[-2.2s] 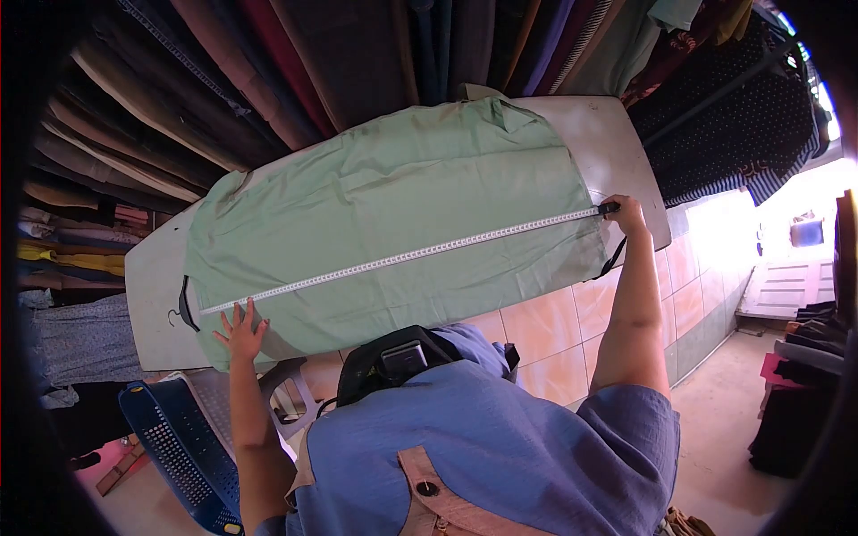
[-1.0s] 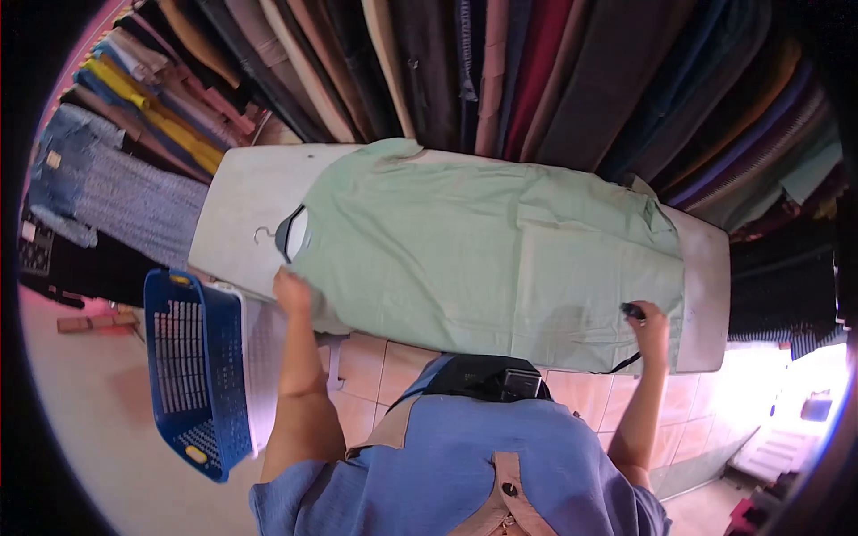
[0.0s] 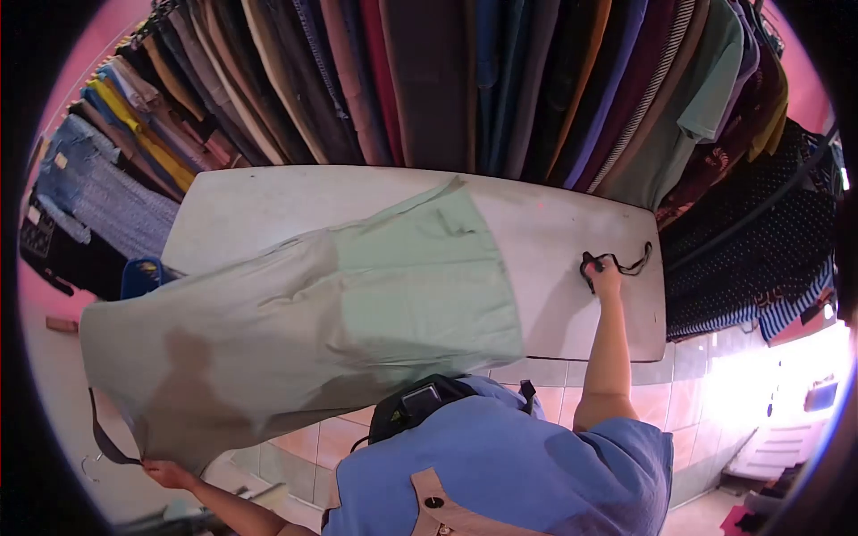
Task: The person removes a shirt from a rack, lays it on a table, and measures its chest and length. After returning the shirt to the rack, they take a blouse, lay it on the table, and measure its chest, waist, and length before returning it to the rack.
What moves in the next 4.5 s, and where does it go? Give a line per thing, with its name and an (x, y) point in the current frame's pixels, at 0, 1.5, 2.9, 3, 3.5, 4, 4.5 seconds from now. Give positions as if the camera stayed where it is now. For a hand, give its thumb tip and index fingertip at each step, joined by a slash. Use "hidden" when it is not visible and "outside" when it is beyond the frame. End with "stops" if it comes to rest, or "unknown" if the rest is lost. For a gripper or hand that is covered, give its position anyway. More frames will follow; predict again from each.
light green shirt on hanger: (308, 322) (620, 456) (777, 328) (787, 320) (824, 272) stops
left hand: (141, 459)/(139, 456) (559, 453)/(565, 439) (660, 362)/(656, 355) (627, 393)/(626, 387) (644, 397)/(642, 391) (651, 408)/(648, 404) (652, 428)/(649, 424)
right hand: (588, 267)/(600, 259) (712, 510)/(715, 505) (815, 332)/(815, 329) (825, 319)/(824, 316) unknown

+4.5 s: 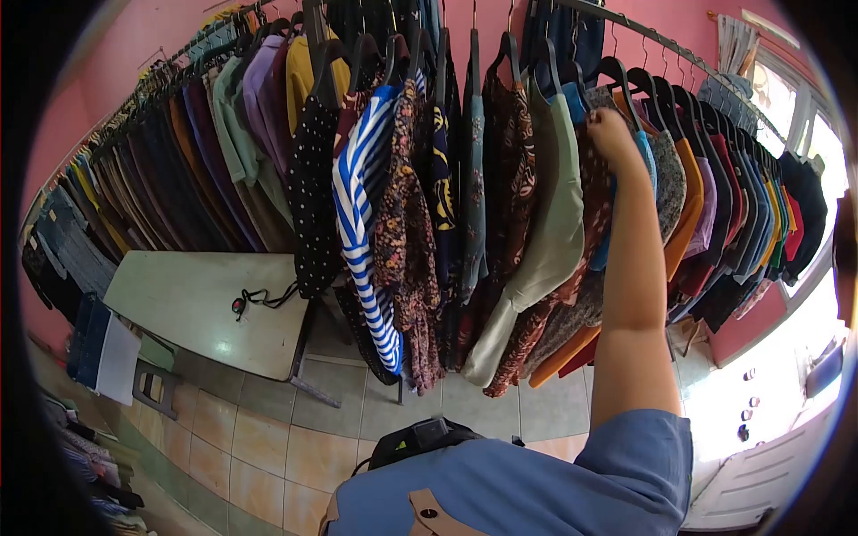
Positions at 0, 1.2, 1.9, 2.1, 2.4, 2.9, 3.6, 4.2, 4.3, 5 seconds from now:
brown floral blouse on hanger: (593, 214) (405, 410) (193, 415) (166, 395) (140, 365) (104, 317) (128, 331) (137, 332) stops
left hand: (343, 466)/(342, 463) (348, 432)/(354, 424) (167, 448)/(169, 446) (121, 420)/(122, 416) (106, 401)/(105, 395) (64, 329)/(65, 325) (90, 310)/(88, 301) (123, 334)/(119, 313) (125, 333)/(121, 312) (118, 309)/(117, 296)
right hand: (588, 123)/(589, 122) (456, 399)/(451, 383) (181, 347)/(183, 340) (161, 320)/(166, 316) (150, 298)/(154, 298) (132, 260)/(134, 263) (151, 266)/(155, 264) (167, 331)/(170, 311) (168, 323)/(171, 304) (196, 311)/(203, 297)

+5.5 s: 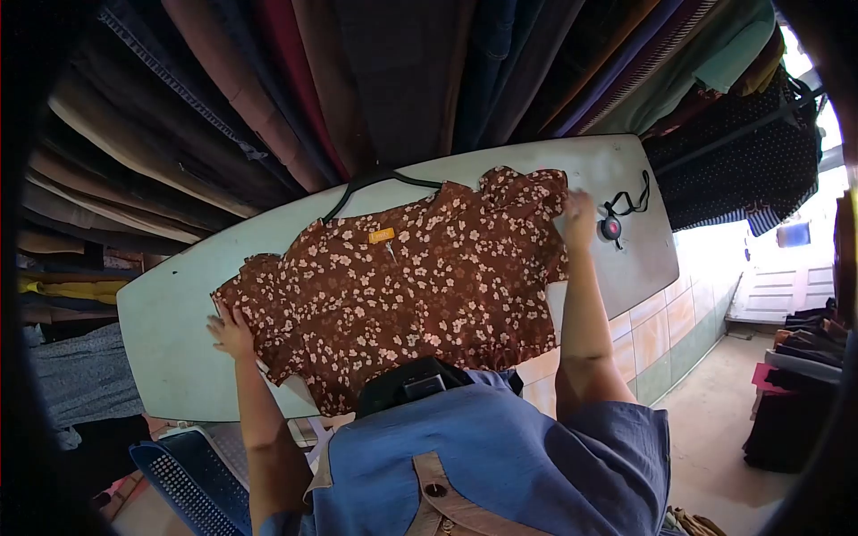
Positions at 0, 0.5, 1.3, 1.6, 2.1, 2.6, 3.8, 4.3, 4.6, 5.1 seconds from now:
black retractable tape measure: (610, 228) (615, 246) (439, 315) (389, 329) (386, 305) (386, 303) (533, 255) stops
left hand: (238, 307)/(222, 298) (248, 339)/(224, 325) (367, 332)/(379, 318) (367, 327)/(374, 318) (297, 321)/(293, 319) (310, 335)/(299, 323) unknown
right hand: (564, 201)/(567, 186) (607, 246)/(625, 235) (436, 326)/(430, 305) (390, 337)/(381, 321) (387, 311)/(381, 298) (388, 307)/(383, 295) (535, 262)/(529, 247) stops

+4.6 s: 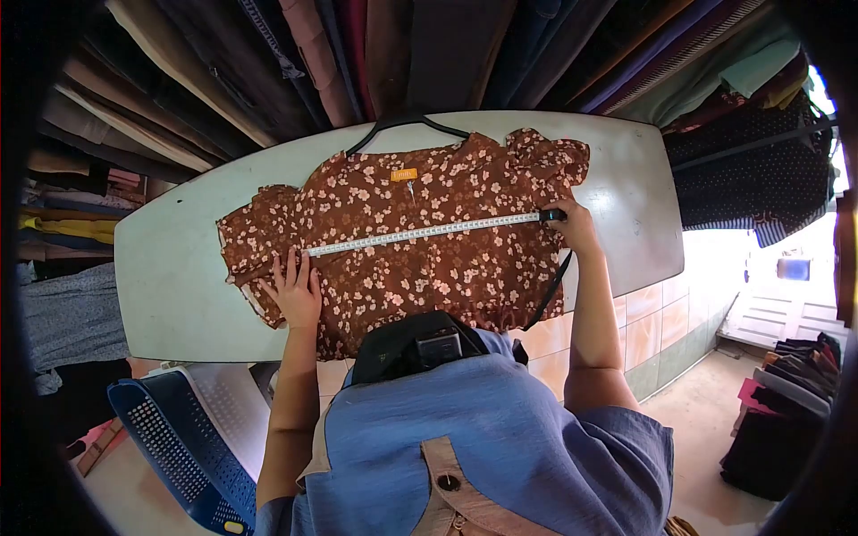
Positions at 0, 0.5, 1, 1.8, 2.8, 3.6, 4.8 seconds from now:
black retractable tape measure: (552, 214) (552, 215) (553, 218) (573, 219) (577, 172) (529, 164) (503, 159)
right hand: (551, 224)/(548, 207) (550, 224)/(547, 207) (552, 226)/(550, 210) (564, 227)/(571, 214) (567, 178)/(579, 176) (520, 171)/(530, 158) (504, 167)/(502, 151)

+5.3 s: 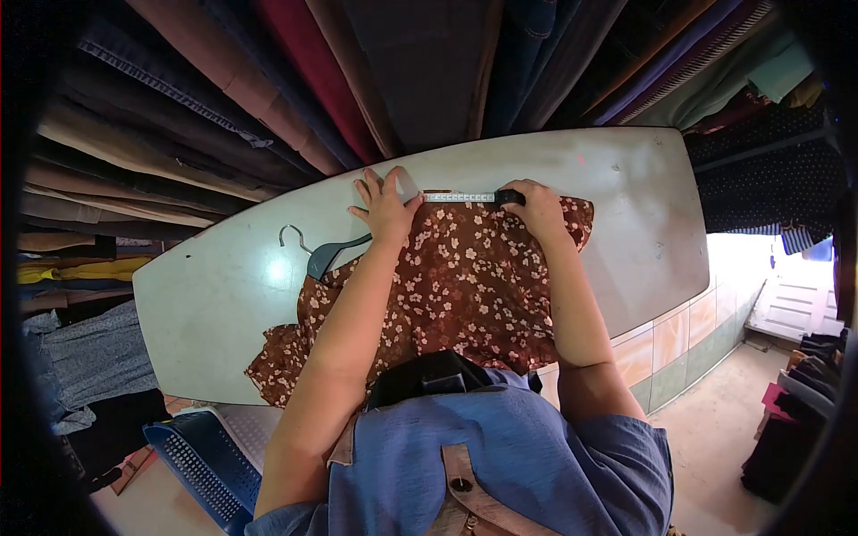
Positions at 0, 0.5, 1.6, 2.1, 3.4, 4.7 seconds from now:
black retractable tape measure: (508, 197) (517, 196) (542, 208) (589, 202) (609, 201) (585, 337)
right hand: (507, 208)/(506, 190) (513, 207)/(515, 188) (542, 218)/(543, 200) (588, 211)/(587, 196) (604, 212)/(603, 195) (578, 331)/(581, 331)

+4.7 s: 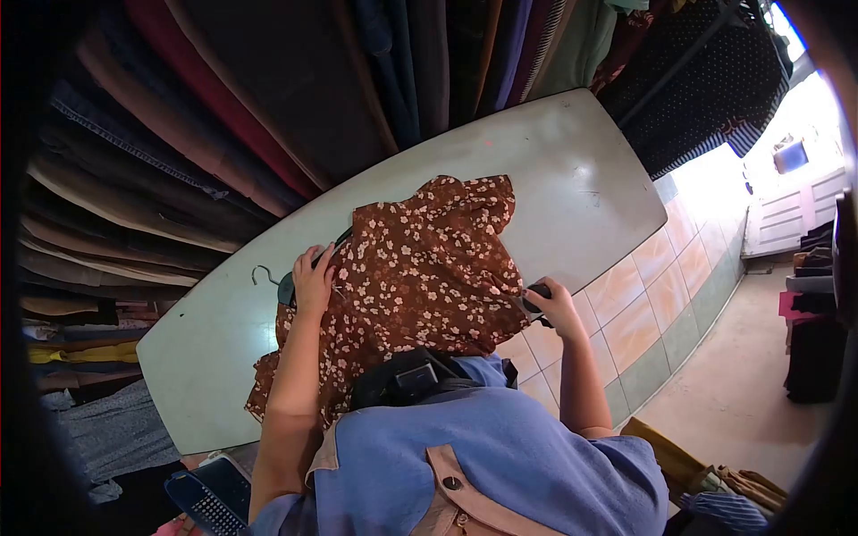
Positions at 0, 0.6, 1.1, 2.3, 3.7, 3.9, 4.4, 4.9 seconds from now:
black retractable tape measure: (538, 295) (515, 279) (519, 287) (500, 244) (528, 292) (528, 293) (529, 292) (532, 261)
brown floral blouse on hanger: (409, 288) (413, 282) (438, 272) stops
left hand: (328, 268)/(330, 245) (351, 241)/(349, 224) (461, 161)/(456, 152) (447, 173)/(444, 171) (436, 189)/(442, 176) (436, 190)/(442, 176) (435, 192)/(443, 174) (274, 287)/(268, 275)
right hand: (526, 290)/(533, 292) (500, 285)/(513, 270) (506, 289)/(514, 269) (496, 249)/(507, 235) (525, 299)/(532, 287) (524, 300)/(532, 287) (524, 297)/(532, 285) (526, 261)/(532, 241)

